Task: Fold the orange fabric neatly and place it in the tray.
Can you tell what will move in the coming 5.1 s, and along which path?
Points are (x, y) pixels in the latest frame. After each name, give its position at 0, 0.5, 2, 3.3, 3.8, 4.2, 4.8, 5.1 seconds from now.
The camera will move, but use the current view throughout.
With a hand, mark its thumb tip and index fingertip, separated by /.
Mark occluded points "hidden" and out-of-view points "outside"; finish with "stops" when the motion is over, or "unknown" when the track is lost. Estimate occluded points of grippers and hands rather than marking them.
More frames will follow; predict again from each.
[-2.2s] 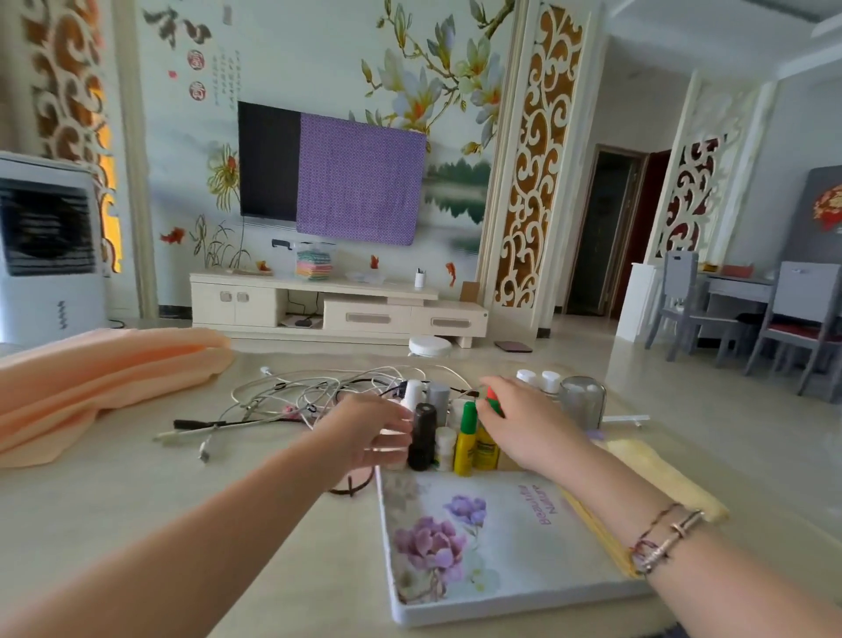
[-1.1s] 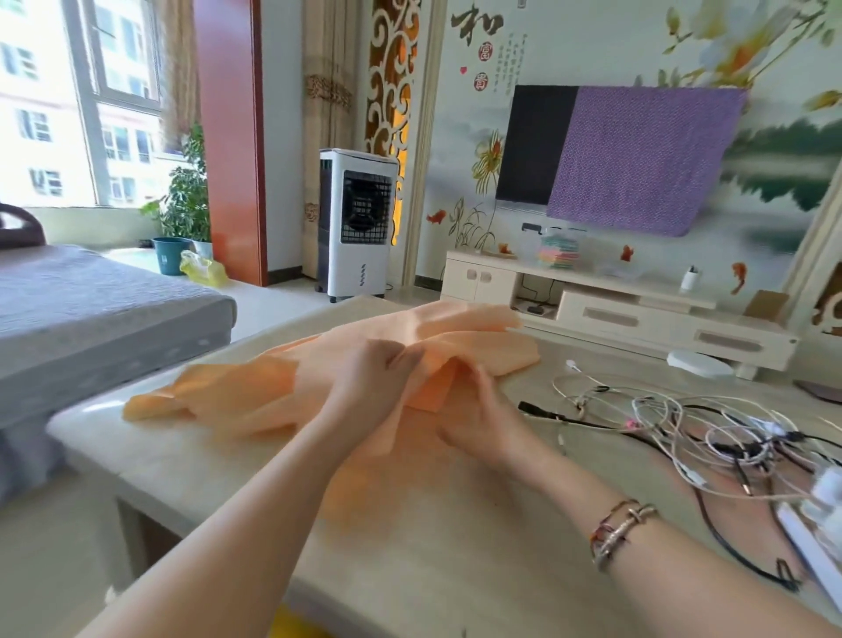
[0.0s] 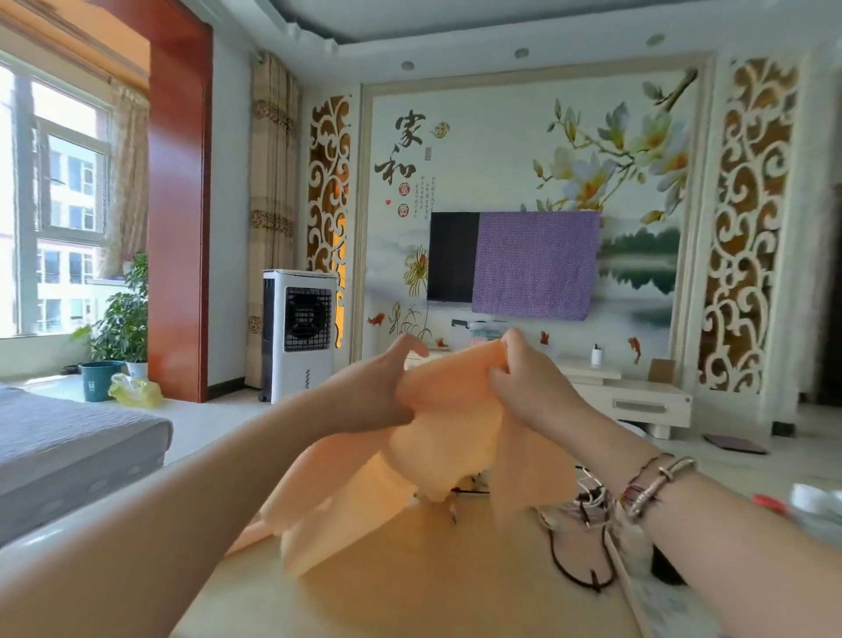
orange cloth: (441, 428) (433, 504) (397, 488) (397, 540) (403, 529) (413, 527) (416, 518) (424, 518)
left hand: (416, 414)/(431, 356) (427, 404)/(414, 422) (316, 517)/(325, 504) (309, 469)/(311, 482) (342, 465)/(340, 471) (364, 450)/(352, 451) (371, 459)/(378, 463) (413, 521)/(402, 497)
right hand: (490, 365)/(495, 354) (579, 443)/(557, 432) (548, 509)/(512, 466) (525, 488)/(515, 483) (508, 467)/(509, 463) (521, 461)/(520, 460) (491, 469)/(483, 461) (443, 532)/(451, 511)

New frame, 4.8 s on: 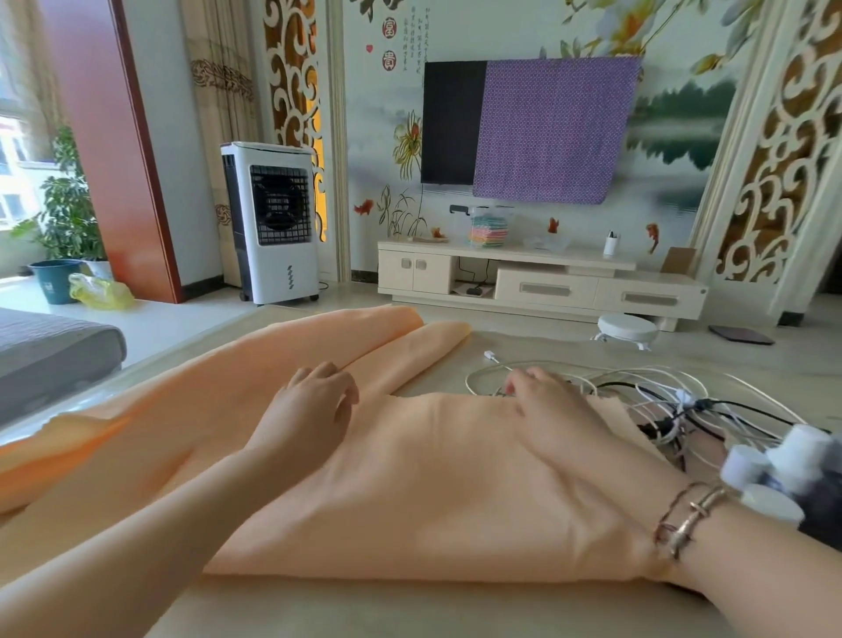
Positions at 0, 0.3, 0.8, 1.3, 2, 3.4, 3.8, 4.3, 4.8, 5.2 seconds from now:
orange cloth: (414, 487) (425, 485) (431, 489) (400, 498) (411, 579) (361, 507) (376, 503) (380, 507) (443, 561) (460, 599)
left hand: (346, 391)/(357, 394) (410, 484)/(393, 440) (414, 493)/(400, 451) (356, 574)/(396, 533) (310, 526)/(286, 544) (508, 526)/(504, 474) (522, 525)/(506, 479) (545, 552)/(529, 478) (702, 614)/(626, 547) (510, 506)/(509, 541)
right hand: (521, 399)/(509, 387) (456, 504)/(465, 462) (588, 525)/(616, 473) (597, 576)/(536, 523) (579, 557)/(608, 569) (555, 465)/(561, 451) (554, 490)/(561, 446) (591, 457)/(617, 458) (575, 425)/(594, 444) (521, 496)/(528, 497)

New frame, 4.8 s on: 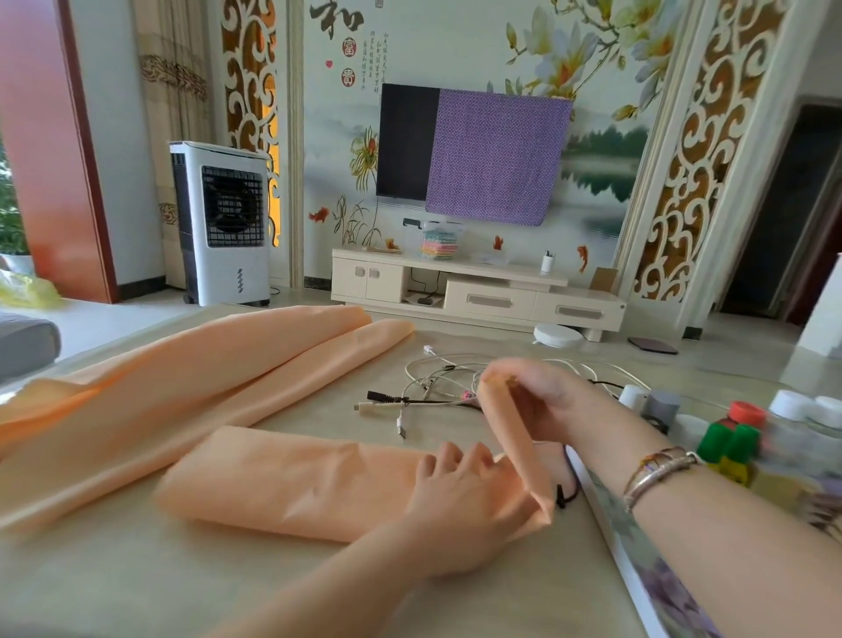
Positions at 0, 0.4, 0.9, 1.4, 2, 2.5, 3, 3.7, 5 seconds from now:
orange cloth: (375, 487) (387, 513) (383, 516) (369, 509) (374, 508) (324, 518) (325, 499) (450, 512) (501, 512)
left hand: (545, 500)/(512, 475) (428, 447)/(425, 469) (414, 463)/(404, 440) (382, 450)/(383, 426) (362, 450)/(358, 410) (253, 468)/(188, 448) (280, 399)/(281, 402) (433, 413)/(426, 426) (505, 475)/(499, 431)
right hand: (477, 385)/(486, 395) (437, 440)/(441, 439) (446, 438)/(435, 441) (416, 457)/(410, 430) (380, 490)/(390, 436) (349, 524)/(367, 450) (349, 525)/(360, 452) (487, 406)/(487, 429) (502, 433)/(517, 420)

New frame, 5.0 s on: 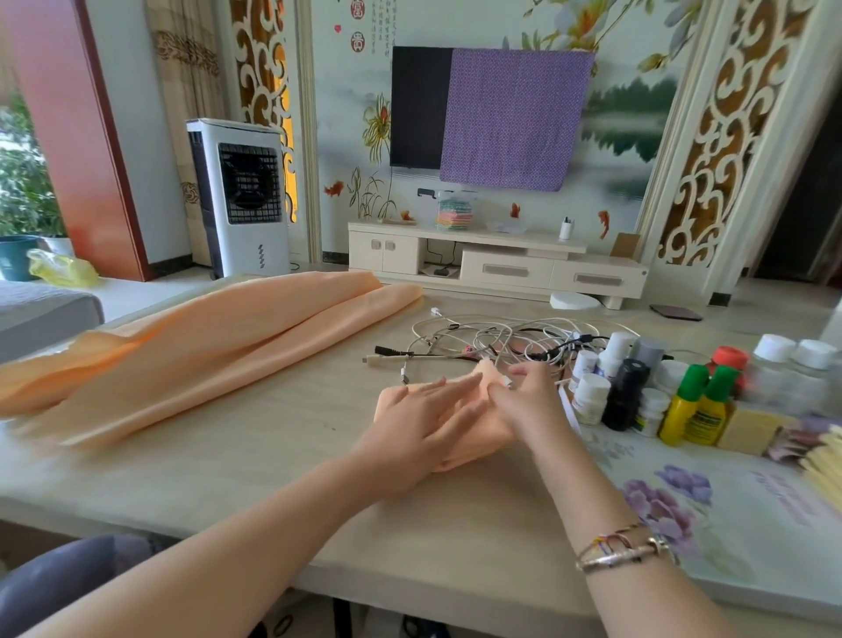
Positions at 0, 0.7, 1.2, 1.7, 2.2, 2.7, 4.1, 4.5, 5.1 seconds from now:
orange cloth: (476, 428) outside outside outside outside hidden hidden hidden hidden
orange cloth: (230, 353) (230, 353) (230, 353) (230, 353) (230, 353) (230, 353) (336, 362) (337, 400) (389, 403)
left hand: (484, 401)/(487, 371) (835, 369)/(839, 351) outside outside (681, 401)/(684, 409) (313, 334)/(327, 320) (357, 390)/(348, 395) (407, 349)/(360, 376) (316, 334)/(290, 369)
right hand: (492, 376)/(508, 366) outside outside outside (743, 376)/(725, 327) (422, 356)/(417, 321) (352, 431)/(386, 382) (434, 390)/(425, 400) (507, 395)/(500, 384)

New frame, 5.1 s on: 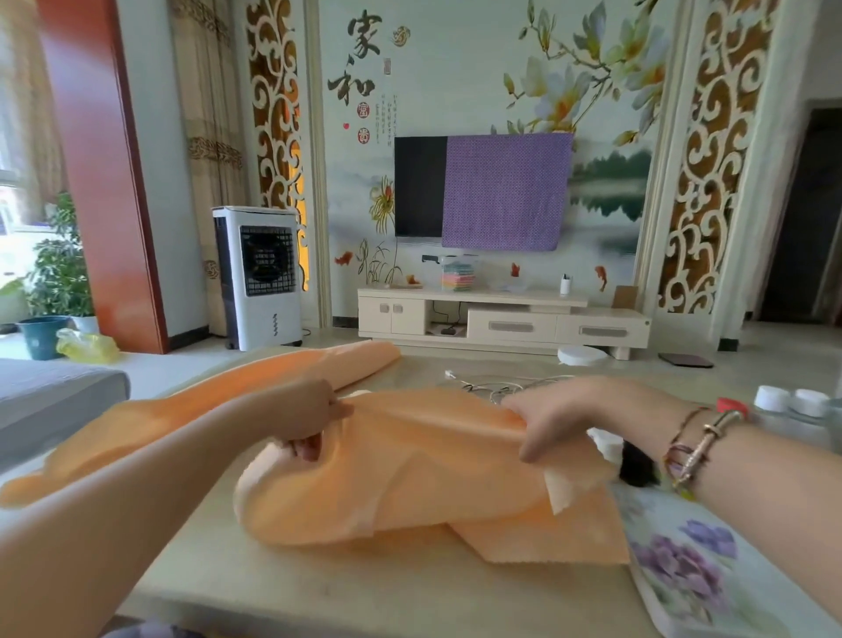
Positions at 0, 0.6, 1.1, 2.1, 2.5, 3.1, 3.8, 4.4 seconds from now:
orange cloth: (428, 467) (413, 246) (389, 377) (389, 513) (400, 501) (413, 487) (392, 478) (392, 466)
left hand: (348, 405)/(326, 439) (347, 190)/(368, 172) (291, 412)/(299, 401) (271, 454)/(277, 450) unknown
right hand: (525, 456)/(518, 445) (491, 241)/(478, 199) (525, 403)/(469, 381) (527, 455)/(505, 453) unknown

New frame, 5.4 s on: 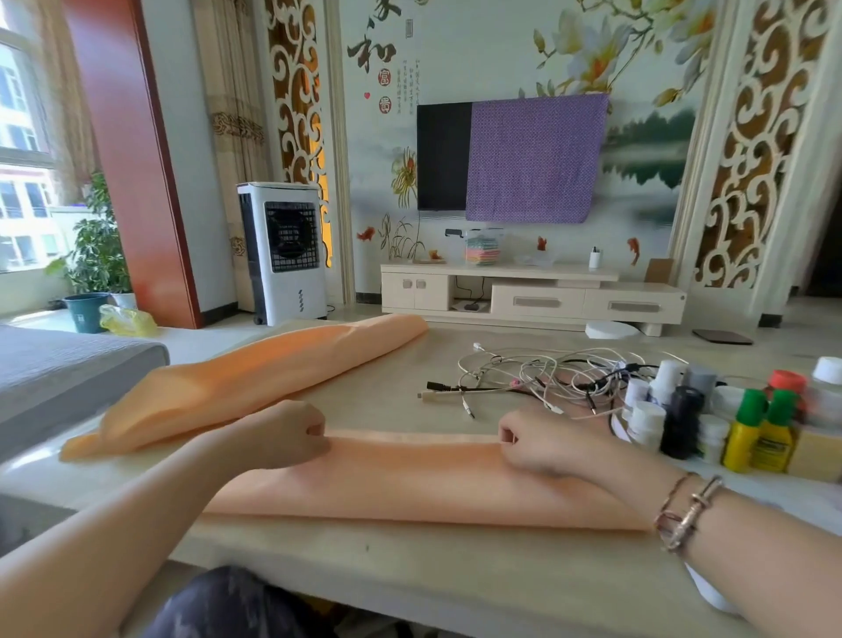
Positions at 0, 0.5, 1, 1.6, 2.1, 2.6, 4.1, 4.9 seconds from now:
orange cloth: (414, 480) (395, 468) (377, 464) (387, 467) (394, 461) (435, 477) (407, 483) (397, 465)
left hand: (325, 440)/(307, 449) (328, 423)/(328, 423) (467, 455)/(476, 424) (481, 476)/(476, 426) (482, 484)/(476, 428) (573, 465)/(555, 448) (316, 452)/(266, 434) (330, 407)/(321, 398)
right hand: (513, 445)/(504, 454) (496, 428)/(503, 419) (486, 434)/(496, 424) (533, 437)/(566, 442) (553, 378)/(552, 384) (522, 363)/(530, 373) (439, 460)/(435, 433) (425, 485)/(411, 445)

